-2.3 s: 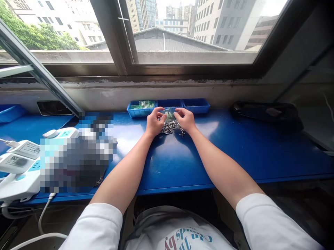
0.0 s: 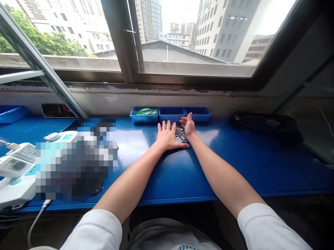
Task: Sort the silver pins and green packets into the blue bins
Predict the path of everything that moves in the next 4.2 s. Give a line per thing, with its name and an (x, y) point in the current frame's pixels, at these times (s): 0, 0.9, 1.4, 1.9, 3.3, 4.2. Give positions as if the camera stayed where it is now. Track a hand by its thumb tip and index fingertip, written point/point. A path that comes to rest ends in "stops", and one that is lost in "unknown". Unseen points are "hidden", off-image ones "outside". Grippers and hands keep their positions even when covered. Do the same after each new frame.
pile of silver pins: (179, 134) (171, 132) (172, 129) stops
left hand: (186, 145)/(174, 123) (176, 143)/(168, 122) (177, 136)/(170, 122) (177, 136)/(172, 124) (170, 125)/(171, 127) (164, 126)/(166, 124)

